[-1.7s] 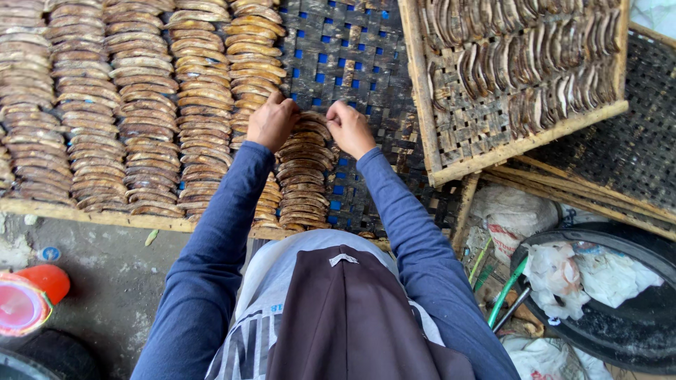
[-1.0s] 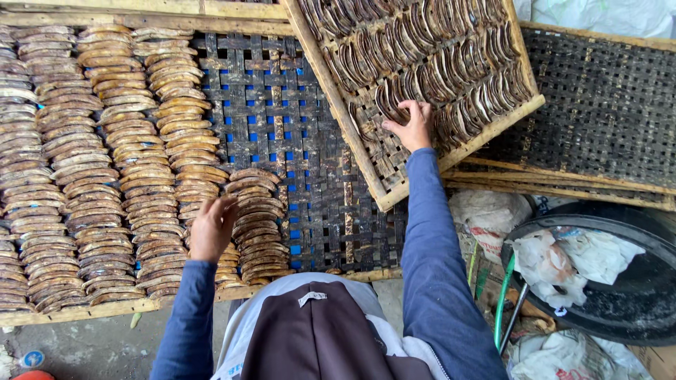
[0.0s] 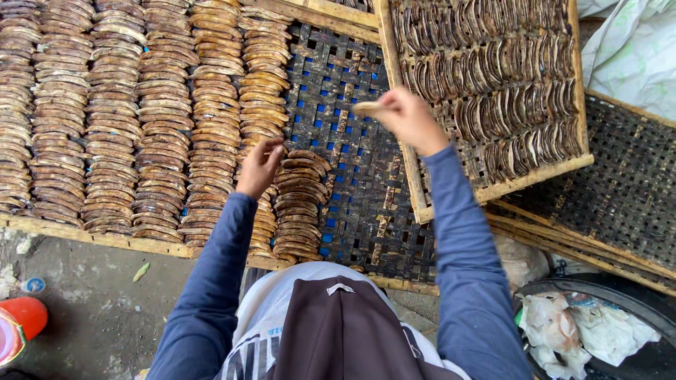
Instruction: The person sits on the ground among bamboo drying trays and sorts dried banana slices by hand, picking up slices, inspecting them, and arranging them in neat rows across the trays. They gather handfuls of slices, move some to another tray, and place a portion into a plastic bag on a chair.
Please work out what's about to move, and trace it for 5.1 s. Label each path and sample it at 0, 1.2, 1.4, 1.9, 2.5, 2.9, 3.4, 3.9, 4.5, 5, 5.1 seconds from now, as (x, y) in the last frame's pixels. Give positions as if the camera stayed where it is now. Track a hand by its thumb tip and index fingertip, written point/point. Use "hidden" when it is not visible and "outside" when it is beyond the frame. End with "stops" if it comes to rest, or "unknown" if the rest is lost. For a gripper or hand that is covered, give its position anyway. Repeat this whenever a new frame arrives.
bunch of dried banana slices: (370, 109) (307, 138) (304, 138) (307, 141) (307, 141) (307, 141) (307, 141) hidden hidden hidden hidden
bunch of dried banana slices: (464, 121) (464, 121) (464, 121) (464, 121) (465, 114) (469, 111) (378, 98) (304, 119) (305, 121) (312, 126) (312, 126)
left hand: (285, 144)/(286, 138) (293, 134)/(290, 128) (287, 133)/(288, 124) (277, 145)/(279, 134) (260, 191)/(260, 185) (266, 195)/(268, 188) (272, 154)/(271, 148) (292, 128)/(291, 122) (299, 125)/(294, 122) (298, 129)/(295, 115) (294, 130)/(291, 119)
right hand: (378, 112)/(383, 109) (318, 140)/(324, 130) (321, 138)/(322, 132) (382, 132)/(388, 126) (469, 127)/(475, 121) (475, 122)/(470, 114) (388, 94)/(394, 91) (321, 119)/(315, 109) (322, 122)/(319, 116) (369, 120)/(383, 115) (399, 126)/(417, 123)

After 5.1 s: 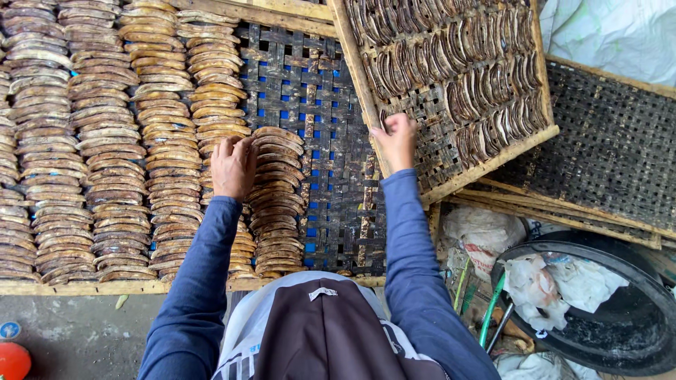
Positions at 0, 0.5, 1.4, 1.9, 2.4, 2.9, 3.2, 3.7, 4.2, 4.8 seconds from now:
single dried banana slice: (383, 121) (396, 119) (273, 124) (276, 128) (276, 128) (276, 128) hidden hidden hidden hidden
bunch of dried banana slices: (454, 102) (454, 102) (454, 102) (454, 102) (453, 95) (457, 95) (373, 95) (273, 96) (277, 102) (278, 99)
left hand: (258, 143)/(253, 132) (264, 157)/(263, 148) (252, 115)/(252, 114) (246, 158)/(245, 153) (247, 189)/(247, 183) (268, 181)/(265, 177) (306, 137)/(297, 110) (262, 104)/(258, 88) (264, 104)/(255, 95) (261, 100)/(251, 88)
right hand: (368, 124)/(386, 119) (393, 112)/(393, 109) (283, 116)/(283, 112) (414, 117)/(436, 105) (451, 111)/(458, 102) (457, 99)/(459, 90) (392, 97)/(384, 87) (279, 100)/(277, 87) (281, 112)/(285, 94) (281, 101)/(287, 87)

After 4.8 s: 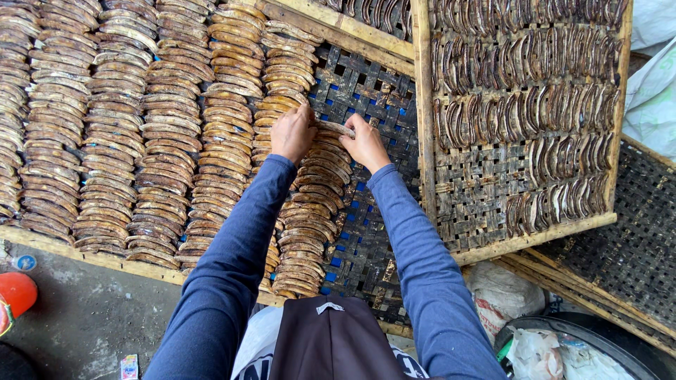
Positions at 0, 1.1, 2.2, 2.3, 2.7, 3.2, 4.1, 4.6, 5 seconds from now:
bunch of dried banana slices: (333, 129) (321, 138) (321, 138) (321, 138) hidden hidden hidden hidden hidden
bunch of dried banana slices: (537, 161) (537, 161) (542, 160) (530, 163) (370, 120) (334, 105) (341, 101) (331, 101) (330, 114)
left hand: (316, 127)/(309, 113) (282, 147)/(282, 144) (302, 197)/(303, 190) (317, 190)/(319, 183) (363, 149)/(370, 91) (329, 109)/(332, 91) (330, 96)/(329, 81) (313, 108)/(315, 95) (276, 133)/(276, 123)
right hand: (335, 133)/(345, 119) (434, 157)/(446, 150) (544, 169)/(551, 164) (531, 170)/(534, 167) (381, 128)/(375, 124) (336, 112)/(342, 96) (350, 106)/(353, 89) (352, 103)/(345, 95) (431, 142)/(445, 130)

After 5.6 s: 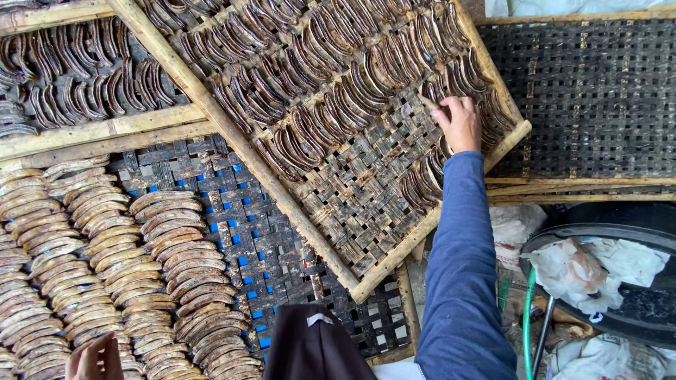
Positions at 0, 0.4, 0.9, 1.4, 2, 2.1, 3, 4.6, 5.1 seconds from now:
bunch of dried banana slices: (433, 95) (440, 89) (422, 103) (163, 202) (133, 172) (135, 173) (131, 164) stops
left hand: (116, 332)/(112, 332) (154, 316)/(150, 314) (153, 308)/(151, 300) (184, 220)/(171, 179) (139, 169)/(131, 160) (140, 167)/(133, 162) (134, 161)/(121, 151) (86, 237)/(81, 238) (47, 377)/outside
right hand: (431, 111)/(443, 101) (451, 101)/(451, 91) (424, 112)/(428, 104) (197, 193)/(186, 185) (160, 163)/(145, 147) (166, 162)/(149, 148) (156, 158)/(146, 142) (415, 84)/(439, 63) unknown

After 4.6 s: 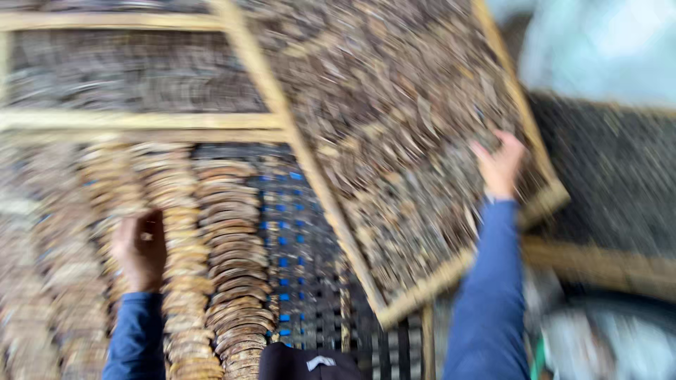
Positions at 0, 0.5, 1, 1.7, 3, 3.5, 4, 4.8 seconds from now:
bunch of dried banana slices: hidden hidden hidden (523, 131) (221, 137) (227, 139) (230, 147) (230, 147)
curved dried banana slice: hidden hidden hidden hidden hidden hidden (255, 123) (268, 143)
left hand: (158, 213)/(154, 213) (79, 336)/(70, 337) (133, 309)/(127, 305) (145, 303)/(141, 303) (208, 136)/(203, 133) (205, 136)/(203, 131) (203, 133)/(202, 127) (257, 160)/(260, 143)

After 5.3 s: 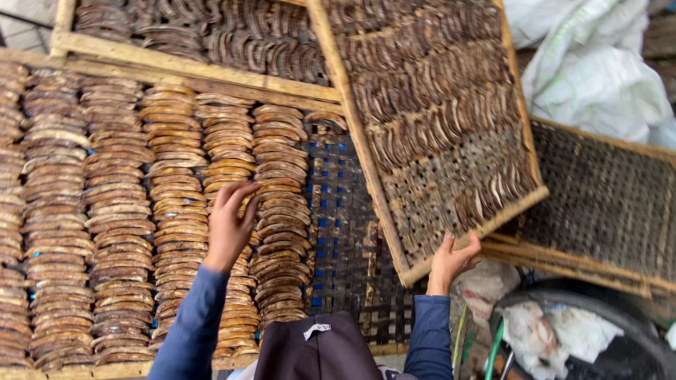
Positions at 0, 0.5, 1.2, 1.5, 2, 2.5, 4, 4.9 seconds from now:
bunch of dried banana slices: (382, 150) (382, 150) (382, 150) (382, 150) (382, 150) (382, 136) (407, 115) (323, 329)
left hand: (258, 198)/(256, 187) (233, 287)/(234, 278) (248, 348)/(244, 338) (268, 347)/(263, 338) (267, 348)/(263, 339) (263, 337)/(261, 329) (257, 298)/(253, 291) (321, 327)/(323, 311)
right hand: (450, 231)/(472, 231) (409, 227)/(421, 218) (380, 159)/(383, 146) (384, 157)/(373, 151) (395, 153)/(380, 147) (381, 140)/(386, 133) (416, 96)/(418, 95) (324, 323)/(325, 317)

